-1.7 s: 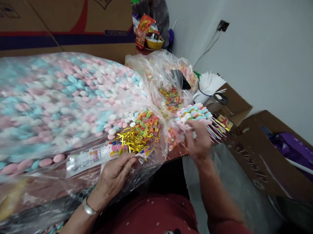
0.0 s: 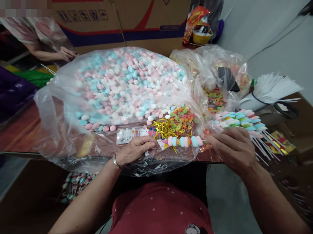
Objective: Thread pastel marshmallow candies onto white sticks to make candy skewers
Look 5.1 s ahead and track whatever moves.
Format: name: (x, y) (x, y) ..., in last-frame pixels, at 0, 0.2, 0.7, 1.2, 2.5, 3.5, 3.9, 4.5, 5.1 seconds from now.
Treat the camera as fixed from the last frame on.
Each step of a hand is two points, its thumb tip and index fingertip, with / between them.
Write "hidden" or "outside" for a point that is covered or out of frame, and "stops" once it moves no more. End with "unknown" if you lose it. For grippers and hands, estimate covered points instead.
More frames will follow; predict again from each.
clear printed candy wrapper: (153, 149) (154, 151) (152, 150) (154, 152) (152, 150) (153, 146) (152, 148) (149, 157) (151, 157)
left hand: (157, 143)/(155, 152) (157, 146)/(156, 153) (155, 145)/(154, 152) (156, 147)/(154, 153) (155, 147)/(154, 149) (154, 143)/(154, 145) (156, 143)/(155, 146) (159, 151)/(155, 153) (158, 149)/(154, 152)
right hand: (211, 142)/(202, 140) (209, 141)/(203, 140) (208, 143)/(201, 140) (205, 142)/(200, 142) (209, 140)/(202, 140) (205, 141)/(200, 139) (204, 142)/(198, 140) (203, 145)/(196, 141) (208, 142)/(201, 140)

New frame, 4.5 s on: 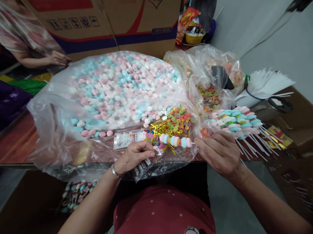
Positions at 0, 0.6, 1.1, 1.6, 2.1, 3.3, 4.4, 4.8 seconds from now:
clear printed candy wrapper: (147, 161) (149, 160) (148, 161) (148, 161) (148, 161) (148, 157) (149, 154) (147, 157)

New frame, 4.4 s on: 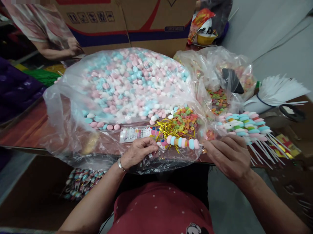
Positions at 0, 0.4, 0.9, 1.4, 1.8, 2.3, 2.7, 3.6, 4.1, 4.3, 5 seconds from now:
right hand: (207, 149)/(200, 146) (204, 148)/(198, 146) (199, 143)/(200, 148) (198, 143)/(198, 148) (200, 140)/(199, 143) (205, 139)/(203, 141) (204, 138)/(202, 142) (203, 139)/(199, 142) (204, 140)/(200, 141) (206, 141)/(202, 142) (206, 143)/(201, 144)

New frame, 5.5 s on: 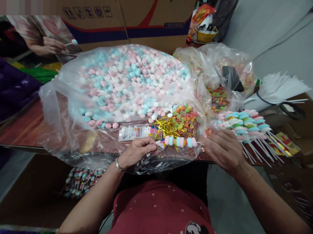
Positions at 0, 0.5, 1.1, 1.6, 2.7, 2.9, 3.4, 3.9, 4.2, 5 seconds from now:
pastel marshmallow candy skewer: (181, 142) (180, 143) (182, 145) (183, 146) (180, 149) (180, 150) (175, 157) (169, 137) (156, 144) (153, 139)
clear printed candy wrapper: (152, 152) (151, 155) (152, 154) (153, 153) (154, 156) (155, 158) (159, 165) (143, 131) (130, 130) (138, 122)
left hand: (158, 146)/(155, 152) (157, 152)/(155, 157) (156, 150)/(153, 156) (159, 149)/(155, 154) (160, 155)/(156, 159) (161, 155)/(158, 159) (167, 165)/(169, 163) (143, 145)/(132, 134) (138, 126)/(138, 121) (137, 123)/(139, 115)
right hand: (204, 143)/(200, 143) (203, 142)/(198, 142) (207, 146)/(200, 146) (211, 149)/(204, 148) (201, 144)/(202, 150) (199, 144)/(199, 149) (188, 149)/(188, 153) (187, 146)/(185, 153) (173, 150)/(170, 155) (165, 152)/(163, 157)

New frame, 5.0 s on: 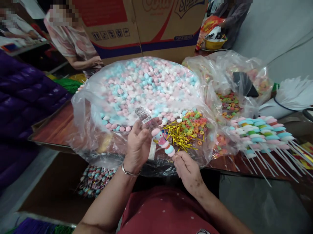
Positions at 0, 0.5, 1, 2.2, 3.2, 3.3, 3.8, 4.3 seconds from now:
pastel marshmallow candy skewer: (164, 143) (163, 143) (162, 141) (158, 144) (155, 142) stops
clear printed candy wrapper: (151, 126) (147, 126) (153, 125) (148, 133) (146, 131) (150, 130) (149, 134) (151, 135)
left hand: (151, 127)/(151, 120) (156, 120)/(155, 121) (168, 134)/(168, 132) (151, 123)/(149, 121) (157, 123)/(153, 121) (162, 128)/(160, 126) (147, 122)/(149, 122) (152, 128)/(155, 129)
right hand: (175, 156)/(172, 162) (174, 158)/(170, 164) (170, 158)/(167, 162) (170, 158)/(166, 159) (168, 164)/(165, 166) (168, 163)/(166, 169) (167, 162)/(165, 169) (166, 158)/(163, 168)

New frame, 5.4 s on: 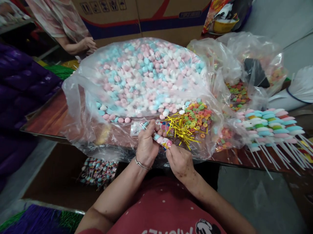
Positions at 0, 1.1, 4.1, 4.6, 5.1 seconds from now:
pastel marshmallow candy skewer: (160, 139) (159, 125) stops
clear printed candy wrapper: (156, 135) (158, 124) stops
left hand: (154, 115)/(153, 126) (138, 191)/(142, 191) (137, 198)/(123, 208) (166, 183)/(172, 187) (152, 151)/(159, 149)
right hand: (169, 149)/(166, 151) (190, 189)/(190, 195) (215, 211)/(223, 225) (206, 188)/(212, 197) (169, 141)/(169, 141)

